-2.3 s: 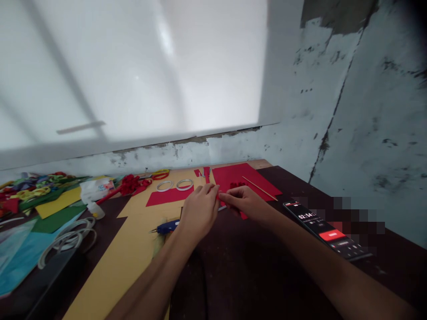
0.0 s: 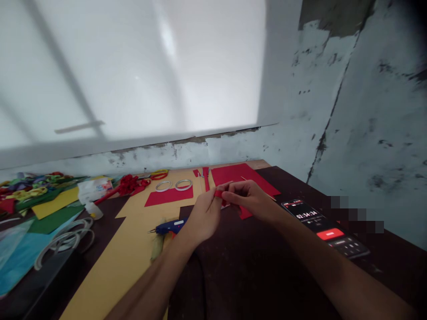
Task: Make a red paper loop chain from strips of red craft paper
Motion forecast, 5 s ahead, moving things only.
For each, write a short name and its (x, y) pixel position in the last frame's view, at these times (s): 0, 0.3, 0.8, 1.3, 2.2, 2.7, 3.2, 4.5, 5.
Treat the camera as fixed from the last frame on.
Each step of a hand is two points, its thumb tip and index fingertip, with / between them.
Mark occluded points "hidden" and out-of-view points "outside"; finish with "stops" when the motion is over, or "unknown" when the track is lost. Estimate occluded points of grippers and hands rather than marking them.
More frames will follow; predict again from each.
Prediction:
red paper strip: (220, 192) (218, 191) (221, 191) (219, 195) (219, 195) (219, 195) (216, 193) (222, 208) (225, 210)
left hand: (225, 190)/(236, 194) (220, 191)/(227, 181) (223, 193)/(232, 186) (212, 183)/(220, 180) (217, 196)/(222, 188) (220, 191)/(227, 200) (214, 182)/(216, 180) (219, 196)/(224, 192) (222, 196)/(224, 192)
right hand: (224, 194)/(235, 207) (224, 193)/(232, 206) (221, 194)/(234, 206) (222, 190)/(225, 202) (220, 195)/(221, 203) (218, 192)/(227, 203) (217, 196)/(217, 200) (223, 196)/(223, 194) (225, 195)/(225, 194)

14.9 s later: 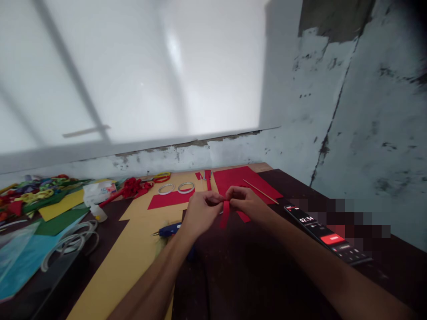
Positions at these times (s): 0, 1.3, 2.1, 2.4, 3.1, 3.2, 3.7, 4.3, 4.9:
red paper strip: (225, 212) (227, 209) (225, 210) (225, 209) (224, 207) (219, 207) (216, 204) (210, 196) (214, 197)
red paper loop chain: hidden (239, 188) (239, 188) (239, 188) (239, 188) (239, 188) (239, 188) (238, 191) (235, 195)
left hand: (225, 204)/(228, 202) (222, 208)/(226, 208) (220, 208)/(223, 208) (219, 207)/(223, 207) (219, 200)/(222, 205) (213, 198)/(215, 200) (208, 197)/(209, 196) (208, 198)/(210, 192) (211, 201)/(214, 200)
right hand: (229, 203)/(228, 201) (225, 211)/(227, 207) (224, 207)/(229, 204) (225, 204)/(226, 202) (226, 204)/(226, 202) (233, 198)/(230, 198) (235, 198)/(231, 197) (235, 196)/(232, 193) (238, 199)/(229, 192)

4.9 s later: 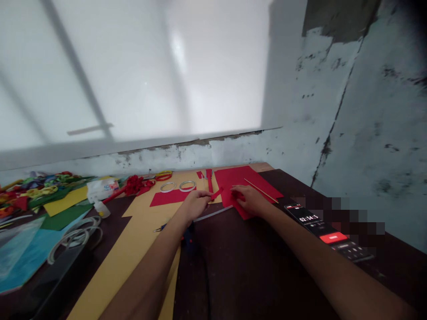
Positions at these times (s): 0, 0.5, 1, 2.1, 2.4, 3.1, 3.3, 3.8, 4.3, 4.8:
red paper loop chain: (236, 194) (239, 191) (236, 195) (227, 195) (224, 197) (224, 198) (224, 198) (225, 199) (227, 201) (228, 202)
left hand: (212, 199)/(215, 198) (213, 200)/(210, 196) (205, 190)/(204, 186) (217, 186)/(216, 181) (219, 187)/(216, 184) (220, 187)/(219, 184) (220, 188)/(220, 186) (218, 189)/(218, 190) (224, 193)/(221, 190) (225, 193)/(222, 190)
right hand: (239, 198)/(230, 191) (237, 193)/(235, 189) (231, 183)/(232, 180) (235, 181)/(234, 182) (231, 184)/(229, 182) (228, 186)/(227, 183) (228, 189)/(226, 185) (227, 192)/(224, 188) stops

